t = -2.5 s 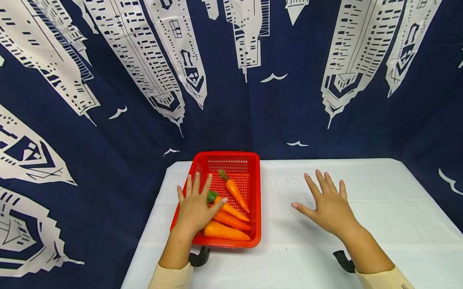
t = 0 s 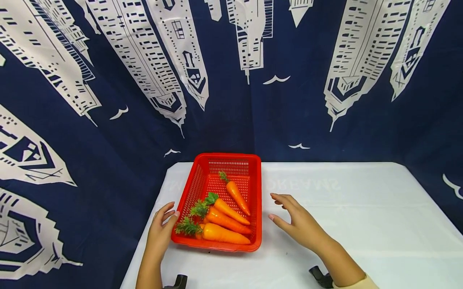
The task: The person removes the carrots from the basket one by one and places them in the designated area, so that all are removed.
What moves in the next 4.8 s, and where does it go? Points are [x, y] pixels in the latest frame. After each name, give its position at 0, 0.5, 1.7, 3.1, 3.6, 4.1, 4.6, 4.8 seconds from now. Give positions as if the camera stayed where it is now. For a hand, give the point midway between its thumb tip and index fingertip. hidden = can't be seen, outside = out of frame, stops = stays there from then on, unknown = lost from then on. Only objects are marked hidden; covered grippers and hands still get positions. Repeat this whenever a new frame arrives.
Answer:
left hand: [181, 206] [185, 214] [188, 222] stops
right hand: [274, 206] [266, 210] [236, 218] [227, 218] stops

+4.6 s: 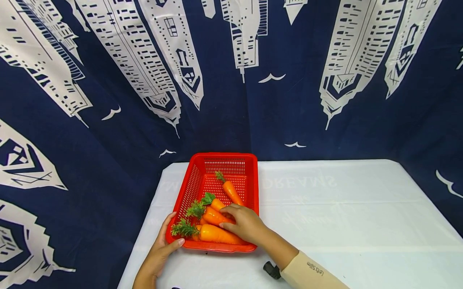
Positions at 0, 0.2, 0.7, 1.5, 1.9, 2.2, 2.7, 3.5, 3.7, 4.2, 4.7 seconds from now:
dark orange carrot with green top: [221, 220] [221, 220] [222, 217] [224, 211] [228, 207] [231, 204] [238, 199] [257, 197] [260, 196] [266, 197] [270, 198]
right hand: [225, 218] [225, 217] [225, 215] [228, 210] [232, 206] [235, 203] [245, 196] [263, 192] [266, 191] [272, 191] [277, 193]

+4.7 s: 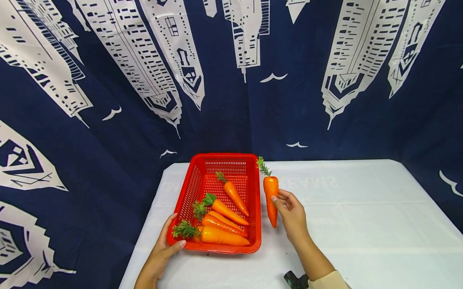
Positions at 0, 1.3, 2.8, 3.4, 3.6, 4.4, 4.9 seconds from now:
dark orange carrot with green top: [271, 199] [274, 210] stops
right hand: [279, 193] [281, 203] [278, 208] [279, 206] [280, 206] [284, 205] [284, 202]

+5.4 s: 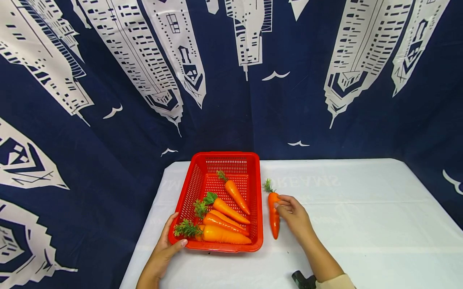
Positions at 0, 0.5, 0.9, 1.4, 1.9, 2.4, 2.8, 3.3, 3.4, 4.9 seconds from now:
right hand: [281, 200] [275, 203] [271, 205] [263, 209] [251, 217] [240, 222] [235, 224] [228, 228] [227, 228] [222, 232]

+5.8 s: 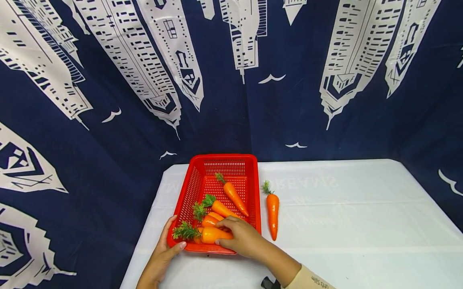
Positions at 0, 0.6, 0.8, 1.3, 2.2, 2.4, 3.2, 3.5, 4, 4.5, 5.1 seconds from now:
light orange carrot with green top: [221, 236] [221, 236] [222, 235] [223, 233] [226, 227] [227, 225] [230, 221] [233, 220] [238, 218] [246, 213] [260, 207]
right hand: [220, 234] [220, 234] [220, 233] [221, 230] [225, 222] [227, 220] [232, 214] [235, 214] [242, 212] [252, 206] [266, 198]

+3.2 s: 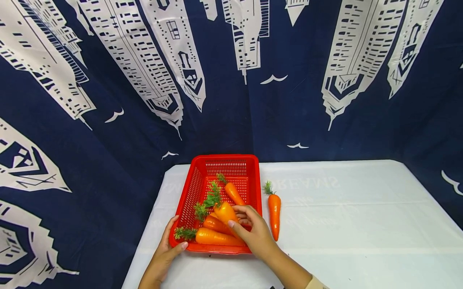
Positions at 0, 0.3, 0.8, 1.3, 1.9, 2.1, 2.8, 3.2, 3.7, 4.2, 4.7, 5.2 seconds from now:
light orange carrot with green top: [232, 222] [235, 220] [240, 218] [248, 213] [262, 207] [266, 206] [280, 205] [284, 207] [286, 211] [288, 215] stops
right hand: [234, 215] [237, 214] [244, 212] [254, 206] [268, 199] [272, 197] [286, 194] [290, 196] [293, 199] [296, 203] stops

